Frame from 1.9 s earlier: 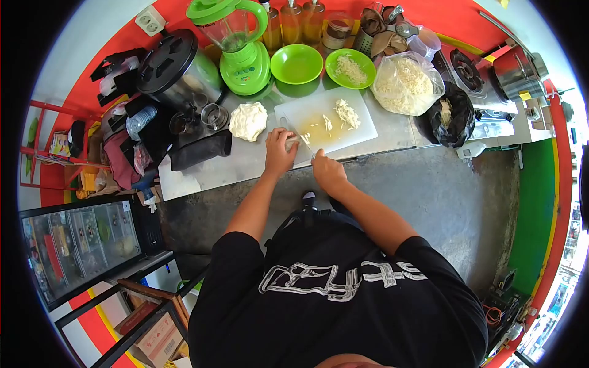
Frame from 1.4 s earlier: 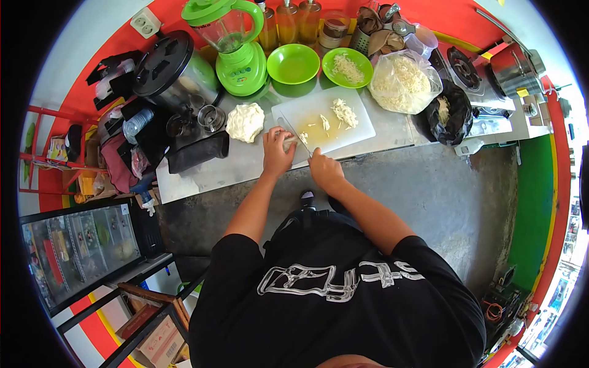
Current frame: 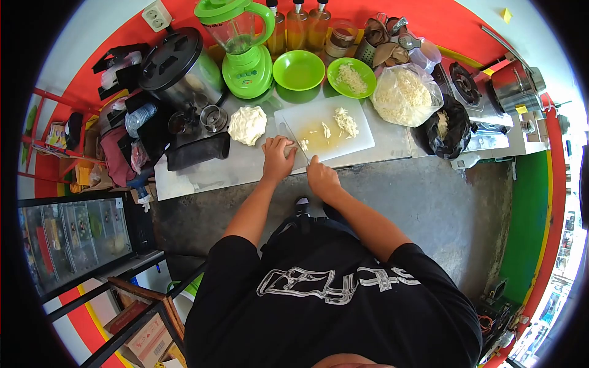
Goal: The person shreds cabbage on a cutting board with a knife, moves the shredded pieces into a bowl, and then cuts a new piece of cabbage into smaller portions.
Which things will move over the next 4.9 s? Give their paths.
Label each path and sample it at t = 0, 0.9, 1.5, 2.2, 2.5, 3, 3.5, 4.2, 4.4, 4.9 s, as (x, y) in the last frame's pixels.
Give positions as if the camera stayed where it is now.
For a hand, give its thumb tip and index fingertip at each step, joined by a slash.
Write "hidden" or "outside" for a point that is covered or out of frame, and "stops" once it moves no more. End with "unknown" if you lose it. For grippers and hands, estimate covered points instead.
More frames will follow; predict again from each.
kitchen knife: (299, 145) (322, 133) (317, 146) (311, 142) (312, 140) (311, 140) (307, 138) stops
small cabbage piece: (290, 148) (296, 143) (303, 142) stops
left hand: (294, 149)/(292, 144) (297, 145)/(296, 140) (308, 142)/(303, 141) (308, 143)/(303, 141) (309, 144)/(304, 142) (309, 145)/(305, 143) (306, 145)/(304, 144) stops
right hand: (307, 168)/(316, 166) (327, 161)/(337, 160) (325, 166)/(334, 165) (325, 167)/(335, 165) (324, 165)/(333, 162) (320, 161)/(328, 159) (316, 162)/(325, 159) stops

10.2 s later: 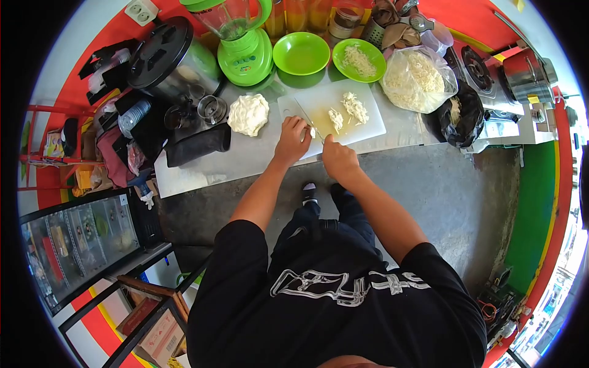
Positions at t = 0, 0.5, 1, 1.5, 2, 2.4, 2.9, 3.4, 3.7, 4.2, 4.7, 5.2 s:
kitchen knife: (312, 124) (312, 126) (312, 129) (312, 131) (311, 133) (310, 130) (335, 121) (336, 139) (347, 128) (323, 128) (314, 120) (313, 121)
left hand: (308, 131)/(307, 129) (309, 132)/(307, 129) (307, 131)/(306, 128) (306, 132)/(305, 128) (306, 132)/(305, 130) (307, 131)/(305, 129) (308, 129)/(307, 126) (308, 131)/(308, 128) (311, 142)/(312, 131) (308, 148)/(311, 137) stops
right hand: (328, 149)/(331, 146) (327, 154)/(330, 151) (326, 156)/(330, 153) (326, 159)/(330, 154) (325, 161)/(328, 157) (324, 160)/(328, 156) (344, 158)/(350, 152) (354, 159)/(359, 154) (359, 154)/(364, 153) (336, 153)/(346, 153) (324, 147)/(335, 146) (324, 149)/(334, 144)

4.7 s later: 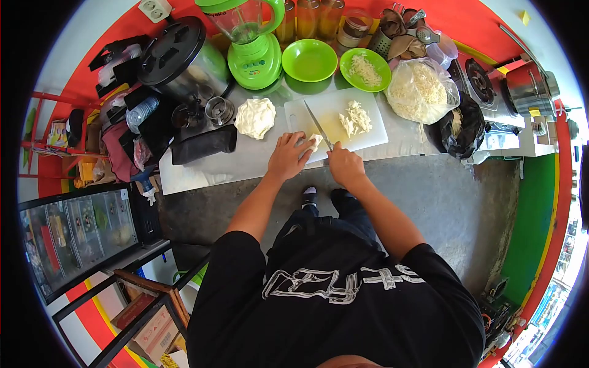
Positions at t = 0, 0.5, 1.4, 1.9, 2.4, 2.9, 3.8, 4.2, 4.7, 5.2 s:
right hand: (328, 154)/(339, 152) (328, 155)/(338, 151) (321, 156)/(331, 155) (321, 157)/(331, 155) (321, 153)/(330, 150) (329, 158)/(333, 153) (326, 158)/(330, 152) (326, 161)/(330, 154) (327, 166)/(331, 159) (329, 161)/(333, 156)

